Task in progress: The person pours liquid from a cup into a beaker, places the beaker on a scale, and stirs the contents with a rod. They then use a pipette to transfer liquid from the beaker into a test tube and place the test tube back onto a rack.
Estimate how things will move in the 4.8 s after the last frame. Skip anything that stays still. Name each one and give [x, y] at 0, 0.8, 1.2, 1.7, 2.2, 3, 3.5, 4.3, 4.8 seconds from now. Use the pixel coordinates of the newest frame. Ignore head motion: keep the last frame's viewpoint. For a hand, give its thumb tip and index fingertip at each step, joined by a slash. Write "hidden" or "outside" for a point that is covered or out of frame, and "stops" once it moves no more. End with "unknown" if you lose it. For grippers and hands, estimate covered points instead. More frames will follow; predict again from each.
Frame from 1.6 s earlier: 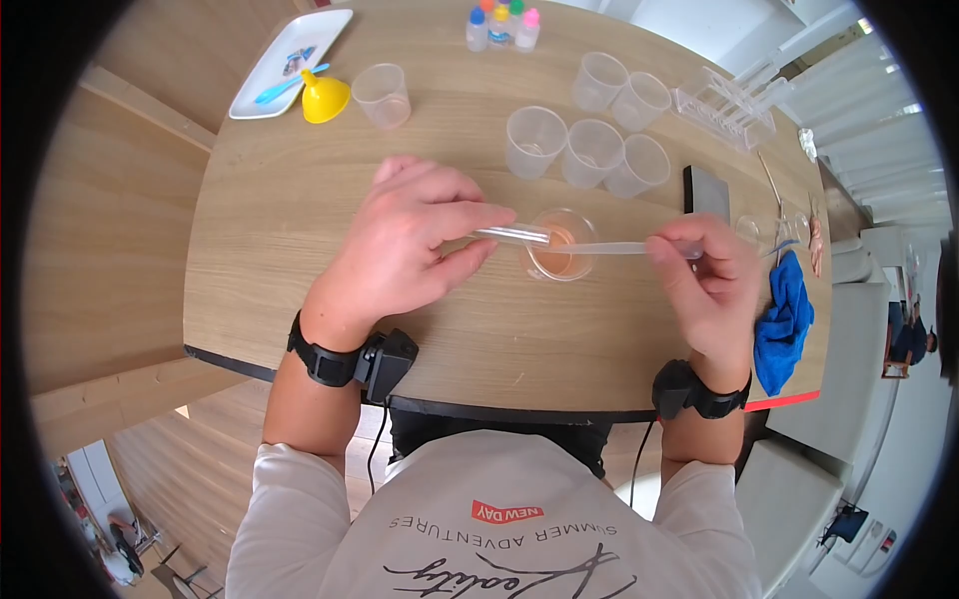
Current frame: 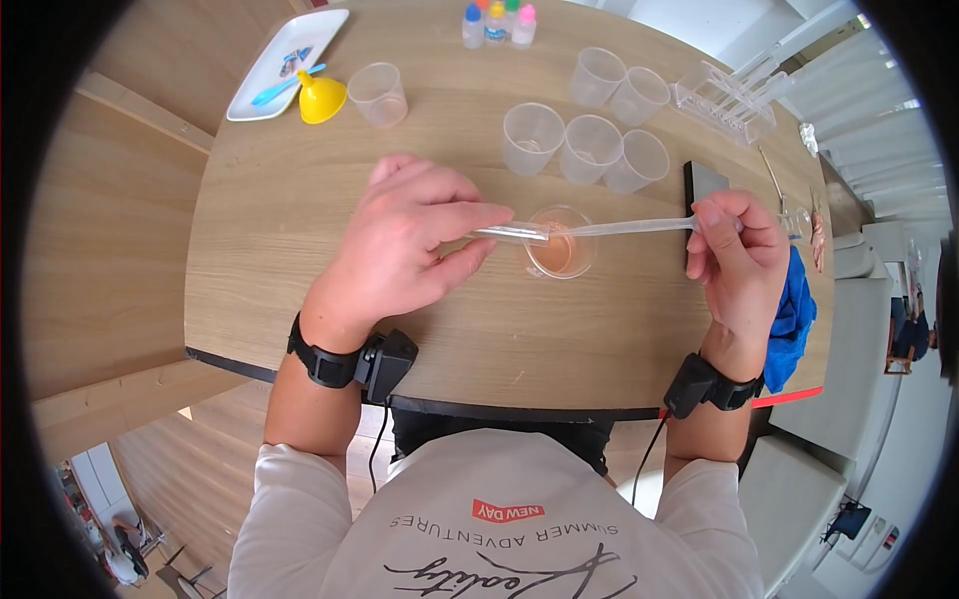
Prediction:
clear plastic pipette: [652, 225] [606, 246] [633, 232] [651, 225] [671, 231] [609, 243] [660, 228] [671, 228] [609, 242]
right hand: [706, 206]/[701, 204] [629, 242]/[634, 244] [686, 208]/[683, 213] [715, 202]/[710, 204] [729, 214]/[725, 212] [638, 240]/[642, 240] [714, 211]/[712, 209] [724, 221]/[725, 216] [639, 246]/[642, 243]

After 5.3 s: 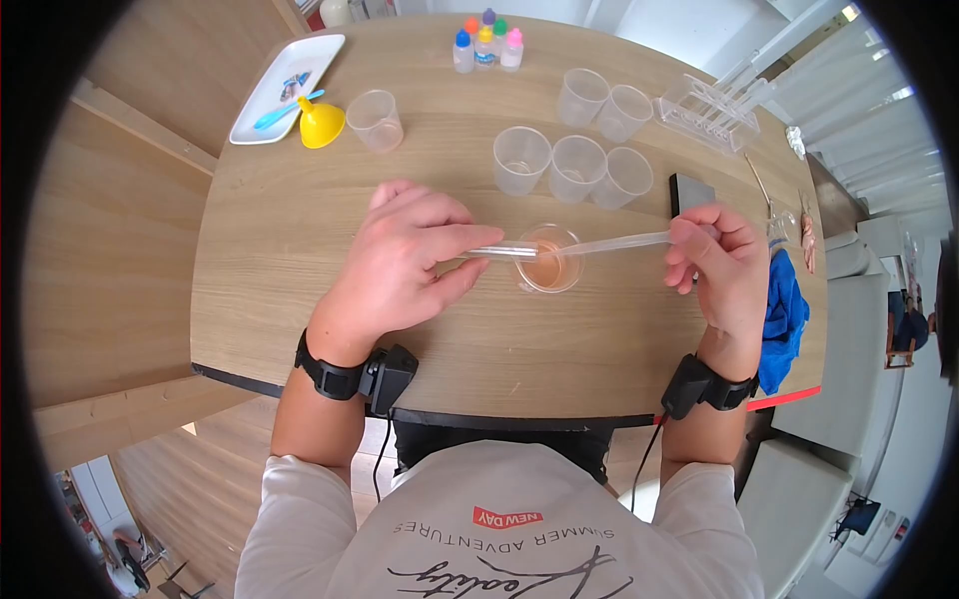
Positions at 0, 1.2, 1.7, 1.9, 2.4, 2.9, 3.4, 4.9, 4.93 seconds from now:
clear plastic pipette: [635, 240] [615, 261] [601, 259] [617, 247] [646, 237] [655, 239] [593, 258] [655, 247] [650, 249]
right hand: [676, 225]/[674, 220] [646, 251]/[652, 248] [625, 250]/[627, 249] [654, 230]/[651, 228] [703, 218]/[695, 216] [709, 224]/[706, 221] [617, 253]/[619, 252] [702, 229]/[705, 229] [689, 232]/[694, 231]

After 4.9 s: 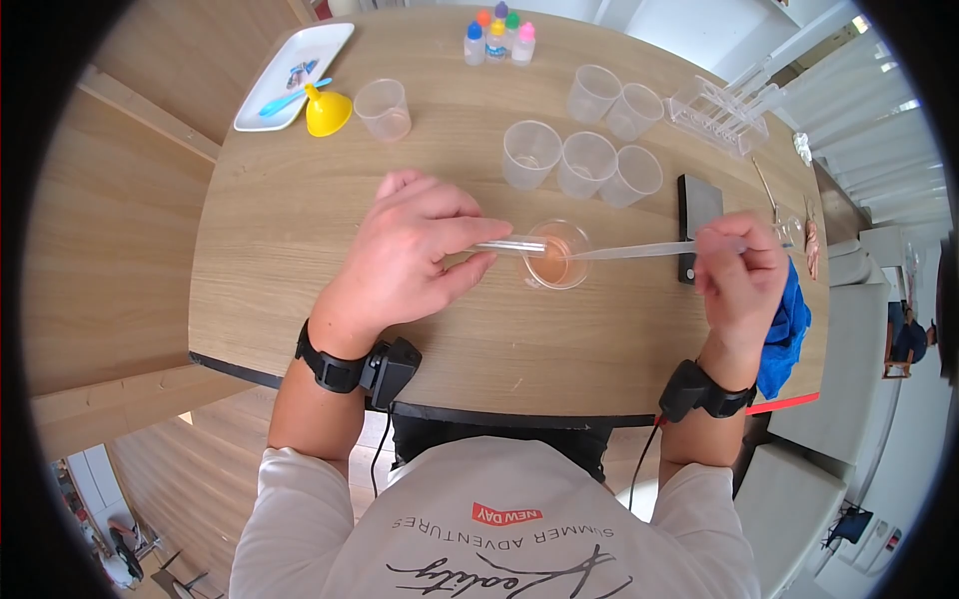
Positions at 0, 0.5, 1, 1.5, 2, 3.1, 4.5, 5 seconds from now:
clear plastic pipette: [659, 249] [607, 256] [605, 254] [601, 253] [614, 246] [656, 239] [654, 233] [661, 243]
right hand: [699, 233]/[704, 233] [629, 258]/[636, 245] [632, 258]/[634, 251] [622, 259]/[628, 250] [636, 244]/[642, 235] [705, 229]/[705, 223] [712, 220]/[708, 215] [710, 230]/[713, 224]

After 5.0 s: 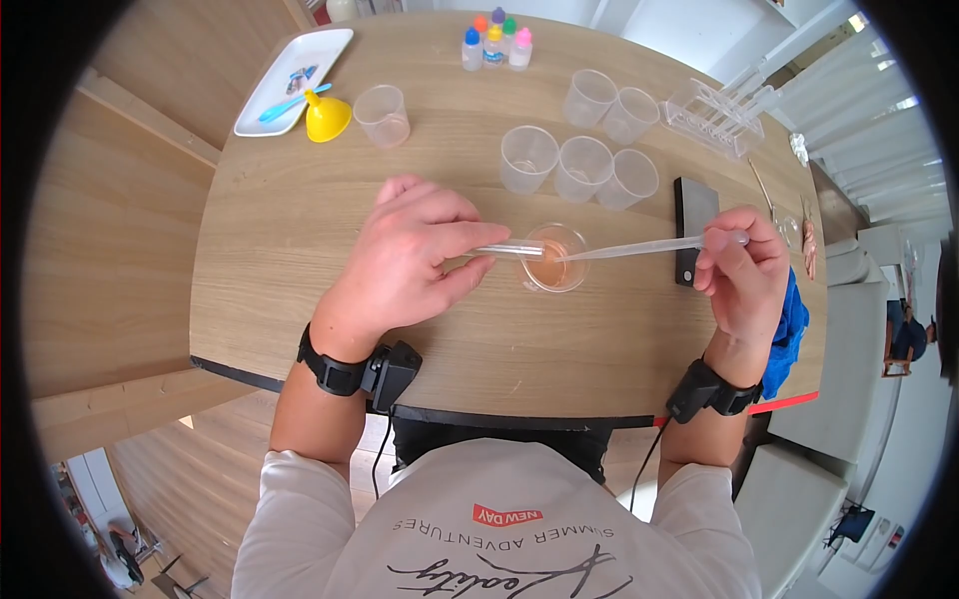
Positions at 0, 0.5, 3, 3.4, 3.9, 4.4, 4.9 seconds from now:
clear plastic pipette: [658, 246] [601, 253] [654, 241] [649, 240] [659, 250] [599, 259] [637, 242]
right hand: [706, 232]/[708, 225] [624, 254]/[629, 256] [696, 235]/[695, 227] [697, 237]/[696, 227] [702, 244]/[707, 233] [620, 260]/[625, 258] [678, 233]/[677, 225]

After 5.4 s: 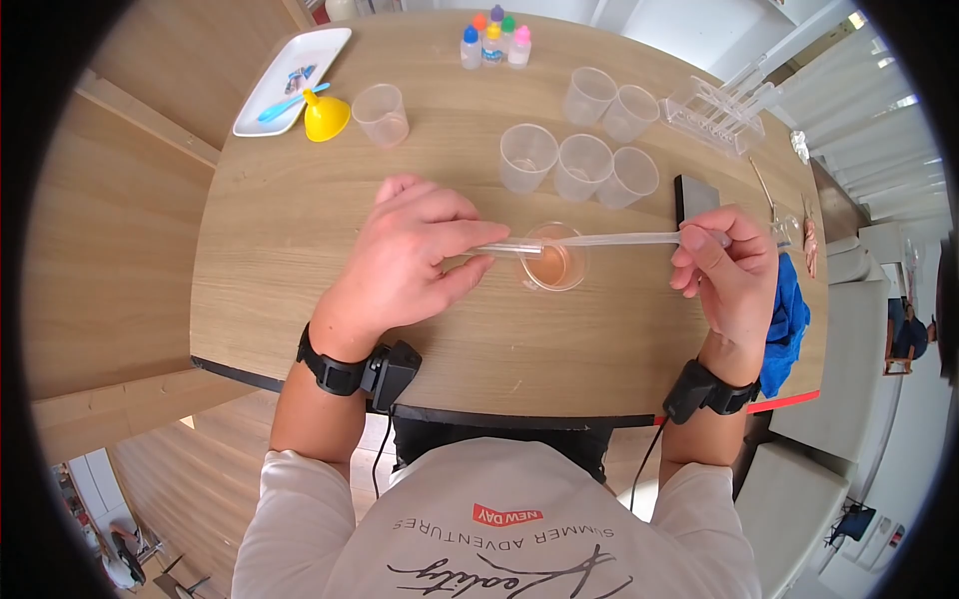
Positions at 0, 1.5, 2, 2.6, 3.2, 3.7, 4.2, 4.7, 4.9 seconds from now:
clear plastic pipette: [641, 238] [656, 234] [639, 237] [600, 259] [627, 244] [642, 234] [657, 254] [597, 259] [597, 258]
right hand: [689, 231]/[688, 224] [709, 219]/[704, 213] [687, 229]/[686, 221] [624, 255]/[627, 257] [675, 225]/[674, 220] [693, 223]/[690, 215] [704, 242]/[709, 234] [621, 261]/[632, 257] [619, 259]/[627, 260]

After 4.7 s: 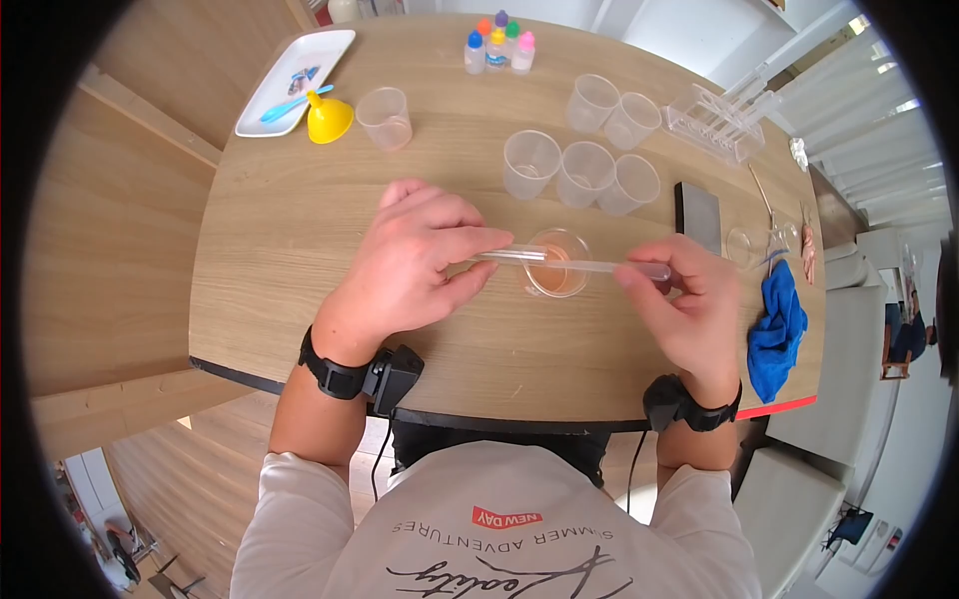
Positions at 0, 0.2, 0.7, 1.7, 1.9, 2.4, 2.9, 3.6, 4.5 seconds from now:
clear plastic pipette: [599, 267] [600, 265] [619, 258] [661, 250] [631, 264] [601, 266] [639, 248] [654, 249] [605, 264]
right hand: [623, 269]/[634, 265] [621, 267]/[629, 267] [644, 252]/[649, 246] [709, 239]/[711, 235] [668, 255]/[676, 249] [625, 272]/[626, 267] [681, 237]/[679, 230] [705, 240]/[703, 232] [627, 262]/[627, 257]

